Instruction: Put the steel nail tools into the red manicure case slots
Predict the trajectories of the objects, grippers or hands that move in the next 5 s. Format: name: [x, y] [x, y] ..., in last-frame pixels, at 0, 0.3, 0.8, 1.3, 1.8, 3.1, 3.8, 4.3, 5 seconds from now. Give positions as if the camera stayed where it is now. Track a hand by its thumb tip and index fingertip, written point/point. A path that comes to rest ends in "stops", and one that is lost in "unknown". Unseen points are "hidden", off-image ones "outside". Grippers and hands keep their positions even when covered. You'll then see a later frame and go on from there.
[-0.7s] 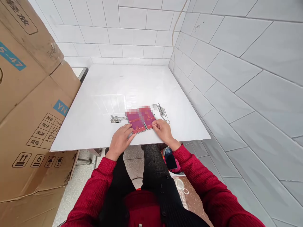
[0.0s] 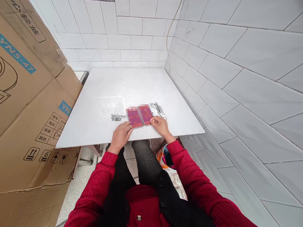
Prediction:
left hand: [132, 129]/[133, 128] [132, 129]/[133, 128] [132, 130]/[133, 128] [120, 127]/[124, 125] [114, 124]/[118, 122] [114, 112]/[116, 114] stops
right hand: [151, 122]/[151, 123] [151, 122]/[151, 123] [151, 122]/[151, 124] [151, 121]/[151, 122] [123, 118]/[121, 120] [122, 117]/[123, 120] stops

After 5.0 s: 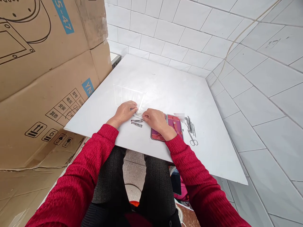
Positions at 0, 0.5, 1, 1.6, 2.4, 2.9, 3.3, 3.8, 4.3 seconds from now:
small steel nail tool: hidden hidden hidden [141, 112] [157, 110] [156, 111] [155, 113] [155, 115] [155, 116]
left hand: [136, 109]/[137, 113] [136, 109]/[138, 112] [136, 109]/[138, 112] [136, 109]/[138, 112] [153, 132]/[154, 124] [152, 143]/[158, 139] stops
right hand: [145, 116]/[144, 120] [146, 117]/[144, 120] [145, 116]/[144, 120] [147, 113]/[145, 115] [158, 114]/[156, 107] [157, 114]/[154, 109] [160, 113]/[153, 111] [159, 115]/[153, 116] [158, 116]/[154, 117]

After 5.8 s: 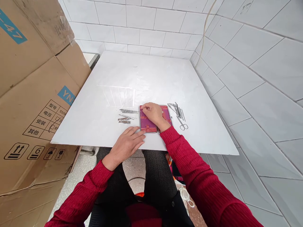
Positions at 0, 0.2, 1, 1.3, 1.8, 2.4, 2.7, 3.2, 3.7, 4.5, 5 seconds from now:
small steel nail tool: [143, 110] [143, 109] [142, 108] [142, 107] [145, 106] [127, 118] [125, 118] hidden hidden hidden hidden
slim steel nail tool: hidden hidden hidden hidden hidden hidden hidden hidden hidden [126, 108] [143, 108]
right hand: [145, 109]/[141, 110] [145, 109]/[141, 110] [144, 109]/[141, 110] [144, 108]/[141, 109] [149, 107]/[146, 107] [133, 117]/[132, 120] [135, 114]/[133, 117] [129, 116]/[130, 120] [127, 119]/[123, 117] [128, 110]/[128, 110] [141, 106]/[141, 102]

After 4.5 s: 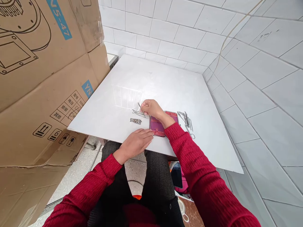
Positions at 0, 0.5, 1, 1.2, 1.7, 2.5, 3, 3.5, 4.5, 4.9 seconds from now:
slim steel nail tool: [141, 108] [155, 110] [153, 112] [153, 113] [153, 114] [153, 116] stops
right hand: [142, 110]/[142, 110] [154, 109]/[155, 105] [153, 109]/[152, 105] [152, 110]/[152, 106] [156, 109]/[154, 111] stops

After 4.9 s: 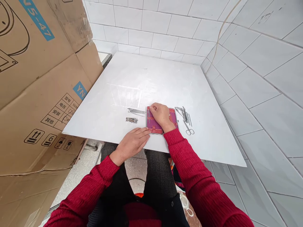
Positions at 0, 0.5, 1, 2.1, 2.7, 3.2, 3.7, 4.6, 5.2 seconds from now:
flat steel nail tool: hidden hidden hidden [133, 111] [152, 109] [151, 111] [151, 114] stops
right hand: [152, 107]/[150, 111] [152, 107]/[150, 110] [152, 107]/[150, 111] [135, 108]/[134, 111] [152, 105]/[151, 101] [153, 107]/[149, 106] [154, 108]/[148, 109] stops

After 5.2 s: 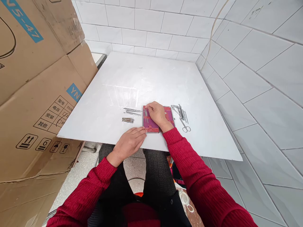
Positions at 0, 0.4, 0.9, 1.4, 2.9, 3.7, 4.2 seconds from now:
long steel nail tool: hidden hidden hidden hidden [130, 111] [138, 106] [148, 106]
right hand: [150, 107]/[144, 109] [150, 107]/[144, 109] [150, 107]/[145, 109] [150, 107]/[145, 108] [136, 110]/[135, 112] [139, 109]/[139, 108] [146, 106]/[149, 108]

